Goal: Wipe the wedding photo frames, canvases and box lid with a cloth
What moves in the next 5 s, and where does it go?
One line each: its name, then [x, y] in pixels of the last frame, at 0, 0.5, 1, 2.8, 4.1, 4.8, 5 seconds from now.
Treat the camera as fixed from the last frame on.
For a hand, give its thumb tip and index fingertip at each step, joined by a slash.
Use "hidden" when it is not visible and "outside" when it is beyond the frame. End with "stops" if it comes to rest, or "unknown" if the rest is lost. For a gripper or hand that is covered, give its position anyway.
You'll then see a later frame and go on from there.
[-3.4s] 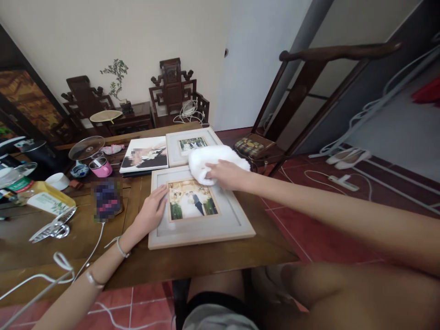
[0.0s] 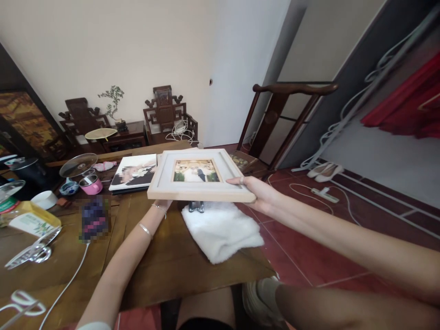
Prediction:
white fluffy cloth: [221, 229] [221, 229] [221, 229] [221, 229] [222, 188] [199, 199] [200, 200]
wooden frame with golden-toned wedding photo: [197, 171] [193, 164] [199, 133] [180, 166] stops
wooden frame with green garden wedding photo: hidden hidden [173, 183] hidden [155, 230] [165, 226] [165, 227]
right hand: [226, 183]/[219, 180] [232, 175]/[224, 171] [235, 145]/[230, 137] [199, 173]/[198, 167] [229, 191]/[230, 195] [197, 218]/[183, 214] [198, 220]/[184, 216]

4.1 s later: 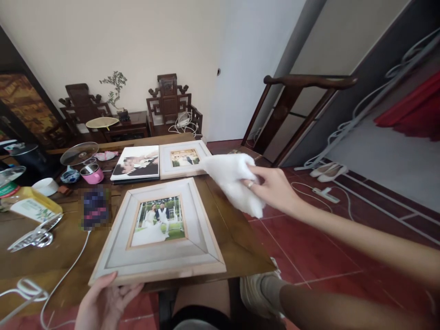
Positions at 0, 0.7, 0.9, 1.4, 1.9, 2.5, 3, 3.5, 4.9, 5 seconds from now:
white fluffy cloth: [234, 181] [206, 191] [207, 192] [215, 175] [221, 157] [196, 183] [194, 182] [204, 216] [194, 214] [197, 227]
wooden frame with green garden wedding photo: [159, 221] [168, 217] [168, 219] [171, 214] stops
left hand: [120, 273]/[119, 251] [133, 266]/[133, 265] [127, 250]/[122, 256] [159, 210]/[157, 200] [153, 210]/[151, 203] [147, 211]/[150, 198] [142, 211]/[149, 199] [148, 211]/[152, 199] [138, 211]/[143, 199] [140, 210]/[145, 199]
right hand: [246, 183]/[247, 187] [205, 210]/[190, 206] [206, 213]/[191, 208] [212, 164]/[212, 172] [212, 157]/[214, 159] [201, 195]/[181, 193] [200, 195]/[180, 194] [213, 229]/[192, 238] [200, 236]/[175, 238] [203, 251]/[179, 253]

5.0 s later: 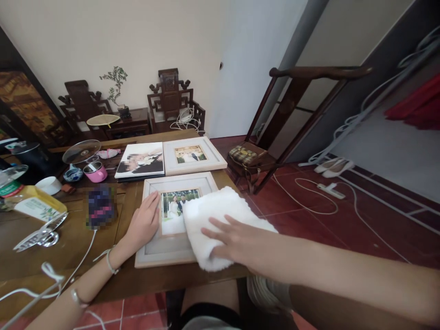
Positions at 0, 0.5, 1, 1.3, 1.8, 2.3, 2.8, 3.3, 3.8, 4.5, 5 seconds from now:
white fluffy cloth: [221, 225] [213, 196] [209, 184] [217, 206] [234, 216] [212, 169] [217, 215] [216, 219] [199, 178] [209, 240] [195, 187]
left hand: [158, 208]/[162, 195] [163, 209]/[167, 196] [164, 209]/[167, 196] [164, 209]/[166, 196] [172, 208]/[175, 193] [174, 207]/[175, 193] [169, 208]/[171, 194] [171, 208]/[174, 195] [168, 209]/[171, 195] stops
right hand: [241, 254]/[210, 256] [223, 220]/[194, 213] [216, 202]/[191, 196] [229, 231]/[198, 229] [251, 241]/[211, 241] [215, 187]/[192, 185] [233, 241]/[202, 242] [237, 242]/[203, 246] [201, 196]/[182, 195] [231, 259]/[204, 276] [201, 205]/[176, 202]

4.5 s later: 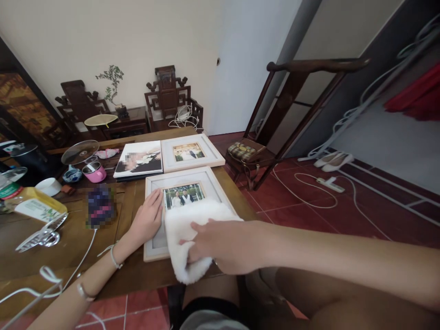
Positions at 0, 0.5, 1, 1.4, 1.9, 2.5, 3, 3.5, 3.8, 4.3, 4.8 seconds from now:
white fluffy cloth: [197, 235] [187, 184] [185, 198] [192, 220] [180, 177] [189, 222] [178, 158] [178, 176] [213, 169] [208, 175] [220, 219]
right hand: [216, 251]/[191, 268] [192, 202]/[169, 199] [194, 214]/[173, 221] [210, 236]/[186, 250] [182, 197]/[164, 194] [200, 249]/[179, 250] [191, 173]/[169, 171] [183, 190]/[170, 193] [213, 180]/[204, 184] [210, 193]/[199, 192] [230, 238]/[215, 246]

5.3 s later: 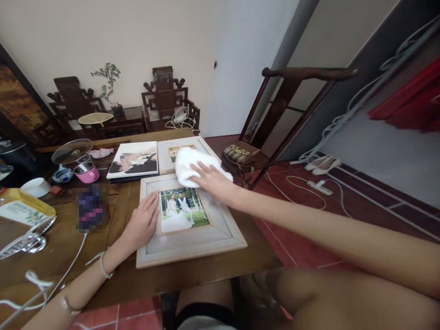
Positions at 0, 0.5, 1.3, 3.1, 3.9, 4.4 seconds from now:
white fluffy cloth: [199, 167] [206, 201] [201, 180] hidden [201, 183] [194, 204]
right hand: [211, 184]/[188, 180] [217, 219]/[193, 222] [202, 196]/[190, 196] unknown

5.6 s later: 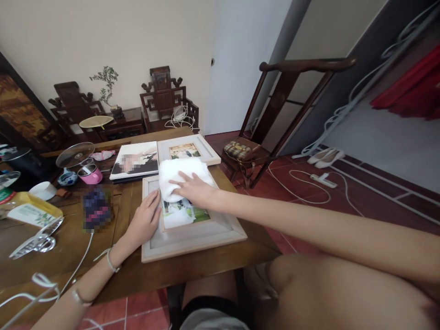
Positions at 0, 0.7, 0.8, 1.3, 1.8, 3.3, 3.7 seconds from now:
white fluffy cloth: [186, 179] [194, 222] [195, 228] [184, 185] [185, 189] [179, 188] [188, 214]
left hand: [160, 208]/[163, 194] [159, 207]/[162, 194] [159, 207]/[162, 193] [158, 208]/[163, 195] [161, 208]/[164, 194] [159, 206]/[159, 190] [161, 201]/[158, 186]
right hand: [190, 192]/[171, 194] [210, 243]/[186, 251] [211, 248]/[186, 255] [188, 201]/[169, 200] [192, 204]/[173, 207] [186, 205]/[171, 207] [198, 238]/[181, 241]

